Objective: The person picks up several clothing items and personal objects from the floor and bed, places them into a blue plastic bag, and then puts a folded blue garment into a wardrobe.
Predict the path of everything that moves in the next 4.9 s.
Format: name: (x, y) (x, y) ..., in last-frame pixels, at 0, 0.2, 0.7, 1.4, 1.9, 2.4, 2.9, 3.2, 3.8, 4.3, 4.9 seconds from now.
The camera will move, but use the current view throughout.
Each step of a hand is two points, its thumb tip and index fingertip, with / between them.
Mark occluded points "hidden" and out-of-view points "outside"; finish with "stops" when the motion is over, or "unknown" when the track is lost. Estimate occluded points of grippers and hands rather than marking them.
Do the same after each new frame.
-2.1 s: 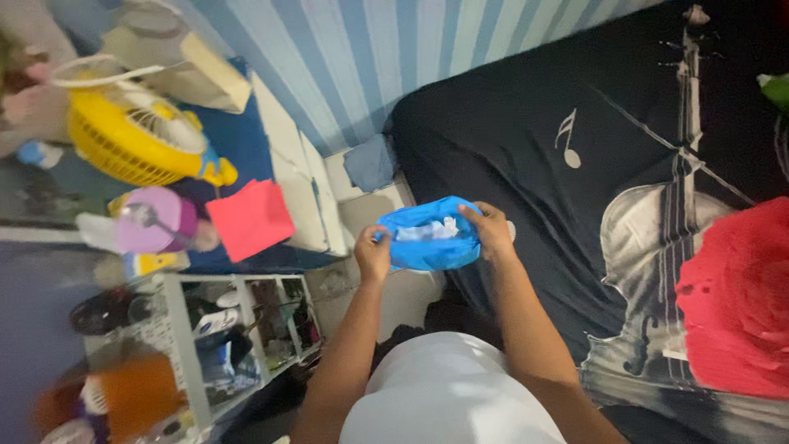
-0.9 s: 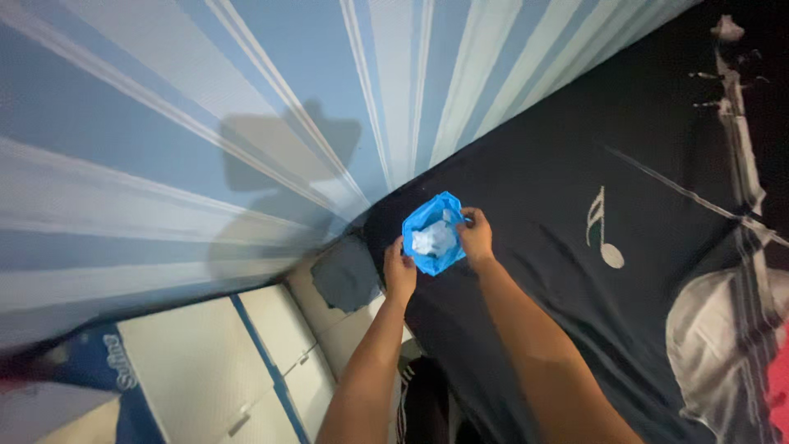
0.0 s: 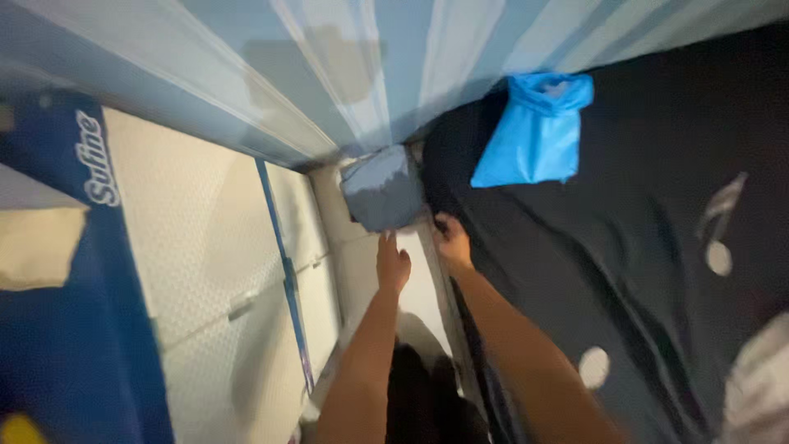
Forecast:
folded light blue garment: (382, 190) (382, 190) (379, 191) (536, 261) outside outside outside outside outside outside outside
left hand: (403, 248)/(392, 228) (393, 240)/(384, 219) (395, 204)/(387, 190) (531, 305)/(502, 240) outside outside outside outside outside outside outside
right hand: (436, 228)/(438, 214) (417, 223)/(419, 215) (397, 197)/(406, 202) outside/(572, 368) outside outside outside outside outside outside outside

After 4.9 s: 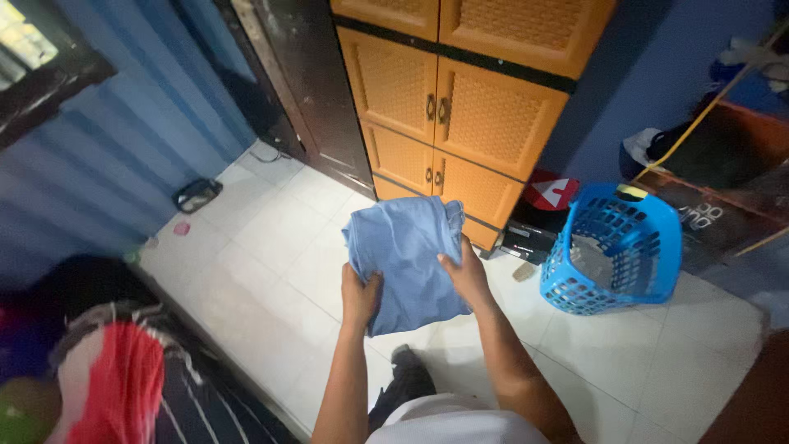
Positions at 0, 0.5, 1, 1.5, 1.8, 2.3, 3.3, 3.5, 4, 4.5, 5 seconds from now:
folded light blue garment: (407, 263) (436, 117) (460, 32) (406, 53) (338, 70) (324, 60) (389, 146) (384, 152) (344, 188) (325, 210) (294, 194)
orange wardrobe door (upper left): (387, 15) (387, 15) outside outside outside outside stops
orange wardrobe door (upper right): (520, 30) (520, 30) (520, 30) outside outside stops
orange wardrobe door (lower left): (392, 86) (392, 86) (392, 86) (392, 86) (392, 86) (392, 86) (392, 86) (393, 101) (373, 106) (352, 99) (318, 92)
left hand: (377, 274)/(361, 257) (407, 132)/(393, 130) outside (372, 21)/(363, 4) (291, 31)/outside (280, 79)/(263, 69) (360, 126)/(353, 127) (355, 131)/(350, 129) (314, 174)/(311, 172) (293, 209)/(283, 211) (265, 204)/(256, 205)
right hand: (440, 256)/(458, 228) (458, 123)/(485, 99) (478, 38)/(497, 9) (435, 60)/(454, 35) (360, 65)/(370, 35) (346, 62)/(359, 33) (418, 140)/(444, 130) (410, 149)/(435, 137) (368, 182)/(404, 171) (345, 199)/(350, 173) (308, 172)/(296, 150)

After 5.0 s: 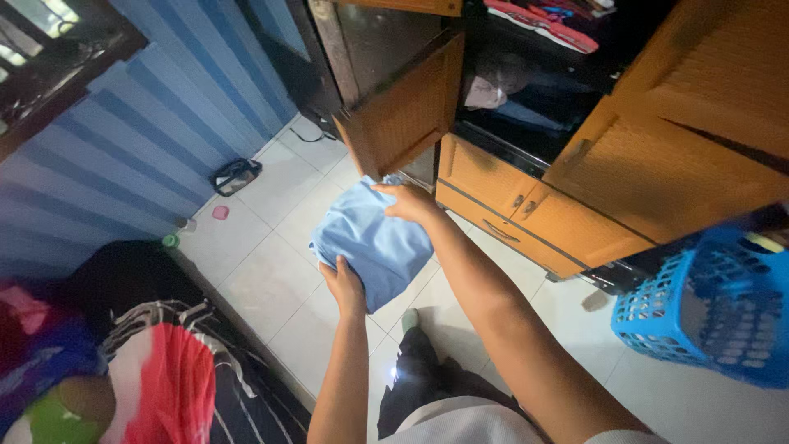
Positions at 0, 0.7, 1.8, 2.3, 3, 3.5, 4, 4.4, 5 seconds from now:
folded light blue garment: (372, 243) (447, 196) (537, 191) (587, 284) (299, 292) (211, 406) (192, 426) (185, 414) (193, 405)
orange wardrobe door (lower left): (404, 109) (388, 69) stops
orange wardrobe door (lower right): (660, 173) (660, 173) (659, 214) (734, 289) hidden hidden hidden hidden hidden
left hand: (340, 258)/(327, 252) (428, 199)/(396, 168) (539, 216)/(560, 182) (564, 282)/(583, 238) (270, 312)/(239, 294) (198, 440)/outside outside (215, 428)/(200, 433) (211, 340)/(187, 330)
right hand: (390, 216)/(374, 185) (480, 192)/(503, 167) (621, 243)/(631, 237) (624, 294)/(665, 286) (337, 275)/(341, 249) (226, 367)/(211, 352) (209, 387)/(182, 391) (210, 381)/(189, 375) (237, 300)/(226, 273)

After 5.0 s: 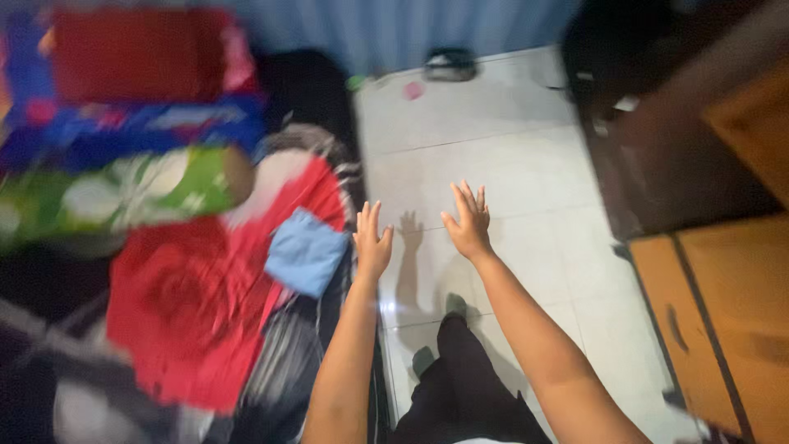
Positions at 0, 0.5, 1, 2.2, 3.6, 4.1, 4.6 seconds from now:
left hand: (392, 229)/(379, 205) (597, 228)/(609, 197) (771, 291)/outside outside outside (722, 181)/(736, 173) (683, 225)/(672, 184)
right hand: (443, 216)/(454, 186) (719, 281)/(762, 272) outside outside outside (721, 263)/(723, 221) (788, 242)/outside

